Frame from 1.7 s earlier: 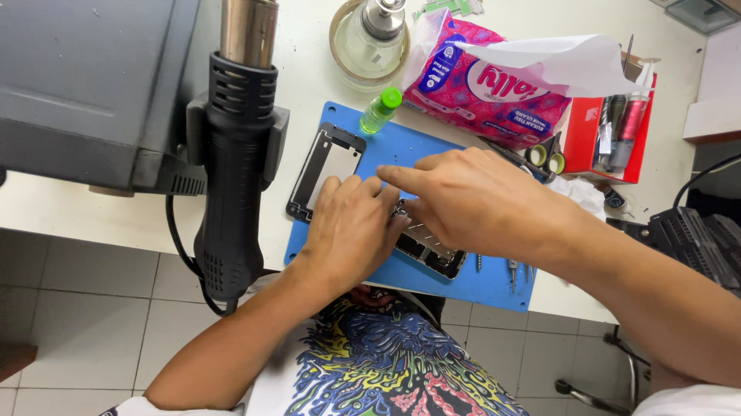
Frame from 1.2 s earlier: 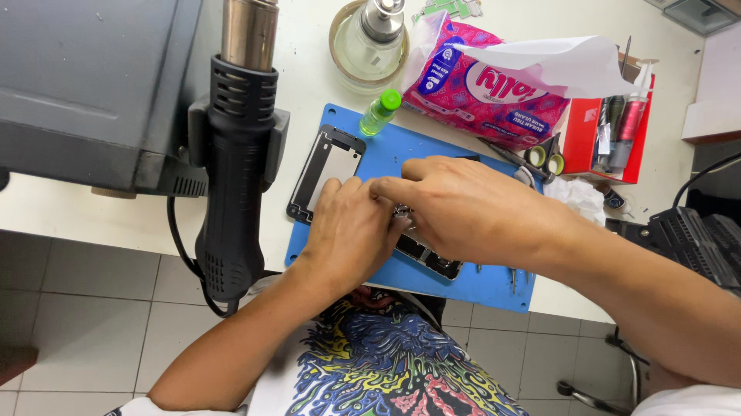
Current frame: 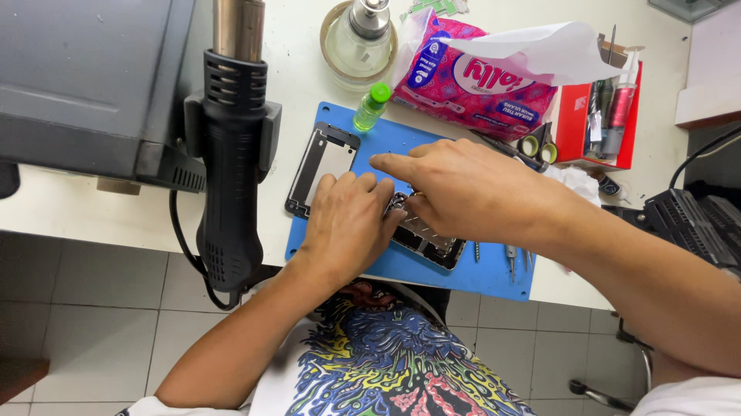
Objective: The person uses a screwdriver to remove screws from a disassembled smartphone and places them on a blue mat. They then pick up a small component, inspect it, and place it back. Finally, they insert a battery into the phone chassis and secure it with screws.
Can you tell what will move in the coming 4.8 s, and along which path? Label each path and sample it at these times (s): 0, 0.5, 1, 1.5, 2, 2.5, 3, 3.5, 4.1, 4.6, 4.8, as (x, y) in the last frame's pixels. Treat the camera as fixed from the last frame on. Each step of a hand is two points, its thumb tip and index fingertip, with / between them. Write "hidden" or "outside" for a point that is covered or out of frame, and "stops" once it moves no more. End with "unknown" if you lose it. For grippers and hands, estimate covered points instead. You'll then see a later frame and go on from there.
opened smartphone chassis: (423, 231) (425, 229) (428, 229) (428, 229) (428, 229) (436, 232) (436, 237) (440, 232) (440, 182) (421, 219) (418, 222)
gold precision screwdriver: hidden (425, 193) (474, 186) (488, 190) (488, 197) (508, 201) (530, 216) (522, 195) (518, 187) stops
left hand: (399, 211)/(381, 204) (399, 212)/(380, 203) (400, 208)/(380, 207) (383, 184)/(380, 175) (389, 178)/(388, 167) (426, 206)/(430, 194) (430, 263)/(446, 216) (434, 256)/(456, 209) (468, 204)/(432, 131) (407, 199)/(400, 179) (396, 211)/(386, 194)
right hand: (417, 202)/(385, 173) (419, 199)/(386, 166) (457, 192)/(431, 152) (476, 195)/(471, 162) (479, 203)/(477, 170) (495, 207)/(494, 179) (501, 222)/(504, 196) (505, 199)/(518, 171) (468, 222)/(476, 195) (450, 219)/(442, 197) (418, 266)/(435, 196)

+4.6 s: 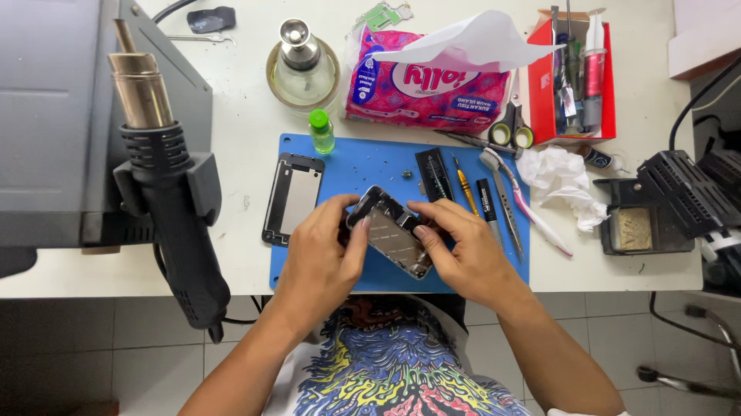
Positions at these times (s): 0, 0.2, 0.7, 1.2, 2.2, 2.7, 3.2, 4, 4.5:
opened smartphone chassis: (391, 232) (390, 236) (387, 240) (386, 240) (380, 241) (380, 241) (371, 241) (369, 240) (366, 237)
small metal phone component: (382, 200) (382, 200) (382, 200) (385, 201) (374, 205) (366, 211) (362, 213) (360, 215) (357, 219)
left hand: (367, 218)/(361, 198) (361, 230)/(353, 214) (354, 241)/(342, 238) (344, 228)/(340, 223) (364, 206)/(370, 223) (355, 205)/(362, 225) (353, 211)/(359, 231) (348, 215)/(359, 228) (340, 219)/(347, 210)
right hand: (419, 229)/(407, 208) (392, 281)/(399, 209) (394, 268)/(390, 213) (389, 201)/(385, 194) (380, 203)/(376, 209) (391, 199)/(385, 195) (367, 217)/(365, 214) (372, 212)/(370, 215) (372, 219)/(370, 223)

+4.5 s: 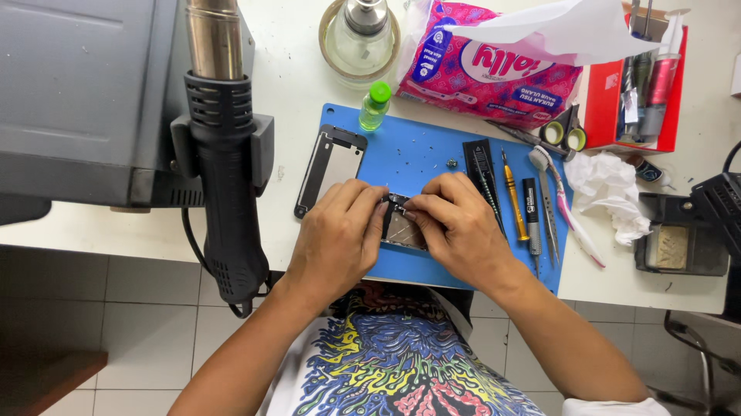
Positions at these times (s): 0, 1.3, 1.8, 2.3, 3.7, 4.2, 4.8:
opened smartphone chassis: (405, 224) (420, 228) (417, 227) (415, 226) (406, 223) (400, 223) (399, 222)
small metal phone component: (397, 203) (414, 200) (411, 201) (409, 201) (404, 200) (397, 201) (397, 202)
left hand: (383, 202)/(390, 193) (406, 198)/(408, 214) (405, 197)/(410, 211) (396, 191)/(407, 206) (395, 196)/(396, 208) (378, 208)/(386, 200) (382, 220)/(393, 212)
right hand: (412, 205)/(409, 209) (423, 200)/(422, 192) (416, 204)/(414, 202) (416, 201)/(414, 200) (412, 203)/(408, 207) stops

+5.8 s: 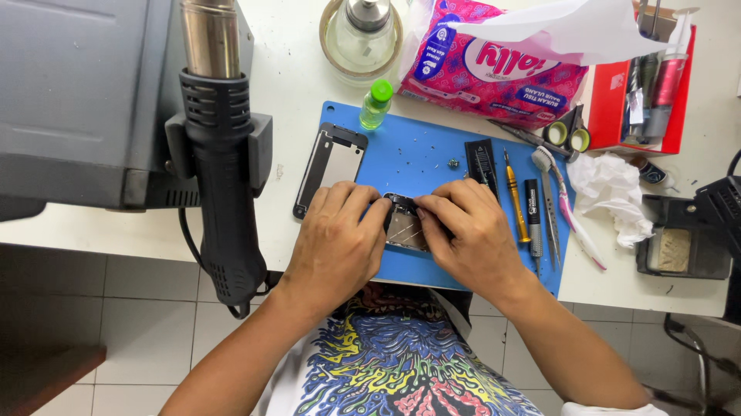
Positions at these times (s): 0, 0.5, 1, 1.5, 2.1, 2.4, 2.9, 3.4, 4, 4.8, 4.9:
opened smartphone chassis: (410, 226) (424, 229) (430, 229) (440, 231) (437, 231) (436, 231) (437, 230) (434, 239) (426, 225) stops
black phone battery: (482, 168) (482, 168) (482, 168) (482, 168) (481, 173) (483, 173) (508, 178) (441, 210) (430, 236) (422, 235) (422, 235)
green patterned tweezers: (486, 179) (486, 179) (486, 179) (516, 191) (548, 155) (545, 162) (540, 174) (535, 187) stops
left hand: (376, 220)/(388, 204) (376, 213)/(392, 199) (399, 211)/(406, 197) (430, 221)/(436, 206) (424, 220)/(430, 206) (419, 217)/(425, 202) (419, 213)/(431, 198) (403, 209)/(410, 206) (386, 203)/(392, 181) (387, 223)/(396, 210) (389, 225)/(398, 213)
right hand: (423, 204)/(418, 205) (478, 183)/(467, 180) (538, 185)/(529, 179) (492, 209)/(498, 185) (479, 189)/(490, 160) (476, 196)/(497, 145) (505, 193)/(506, 178) (455, 222)/(489, 163) (440, 247)/(447, 225) (434, 249)/(435, 226) (434, 249)/(437, 227)

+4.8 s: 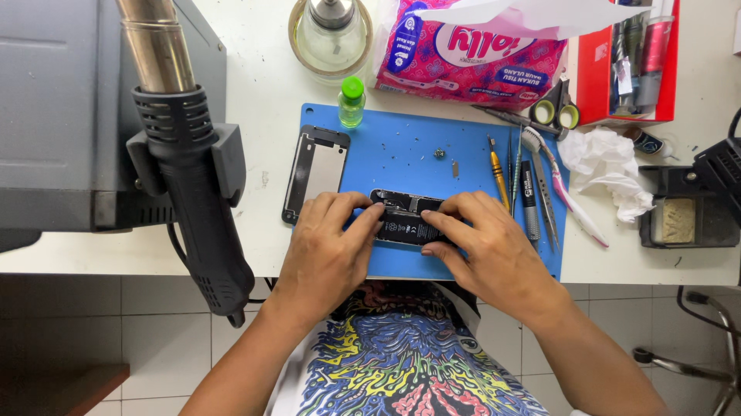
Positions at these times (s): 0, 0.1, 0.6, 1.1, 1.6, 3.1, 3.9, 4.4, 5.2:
opened smartphone chassis: (411, 218) (410, 218) (411, 219) (406, 218) (399, 217) (410, 220) (422, 221) (431, 221) (416, 220)
gold precision screwdriver: (499, 177) (499, 177) (499, 177) (499, 177) (499, 177) (499, 177) (499, 177) (506, 170) (515, 200)
left hand: (375, 220)/(382, 206) (377, 222)/(385, 209) (384, 227)/(387, 216) (384, 227)/(386, 220) (383, 227)/(386, 219) (383, 218)/(382, 214) (406, 218)/(402, 219) (425, 215)/(421, 214) (384, 226)/(375, 199)
right hand: (426, 242)/(425, 219) (426, 242)/(426, 219) (426, 243)/(424, 221) (411, 231)/(404, 212) (398, 222)/(394, 209) (427, 215)/(423, 206) (466, 210)/(460, 209) (494, 188)/(496, 179) (523, 177)/(517, 176)

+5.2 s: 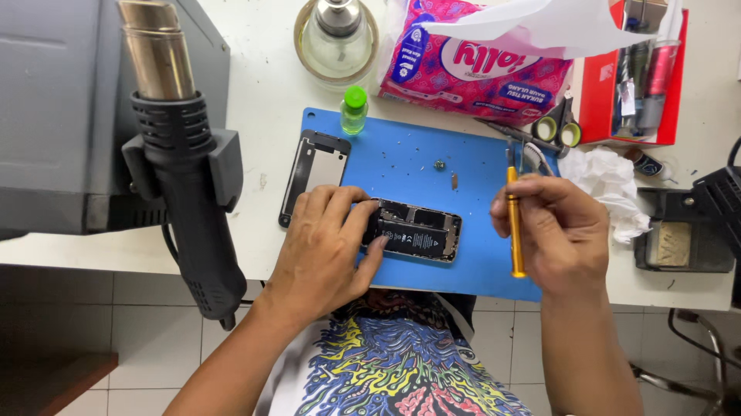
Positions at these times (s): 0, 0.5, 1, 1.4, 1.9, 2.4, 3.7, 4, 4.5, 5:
opened smartphone chassis: (413, 230) (400, 229) (396, 231) (397, 231) (395, 234) (401, 235) (406, 232) (406, 231) (412, 233) (413, 232)
gold precision screwdriver: (514, 217) (440, 236) (430, 236) (420, 226) (405, 214) (412, 208) (434, 214) (439, 203) (459, 216) (477, 204)
left hand: (381, 234)/(373, 207) (389, 249)/(374, 205) (384, 243)/(372, 209) (386, 241)/(372, 209) (383, 241)/(368, 222) (385, 242)/(370, 226) (381, 237)/(381, 218) (382, 238)/(382, 221) (384, 243)/(387, 219) (395, 250)/(388, 219)
right hand: (523, 192)/(517, 191) (410, 231)/(407, 223) (402, 228)/(401, 222) (394, 217)/(396, 220) (382, 218)/(383, 215) (385, 214)/(388, 213) (400, 217)/(404, 220) (402, 209)/(405, 221) (423, 210)/(415, 213) (446, 192)/(436, 191)

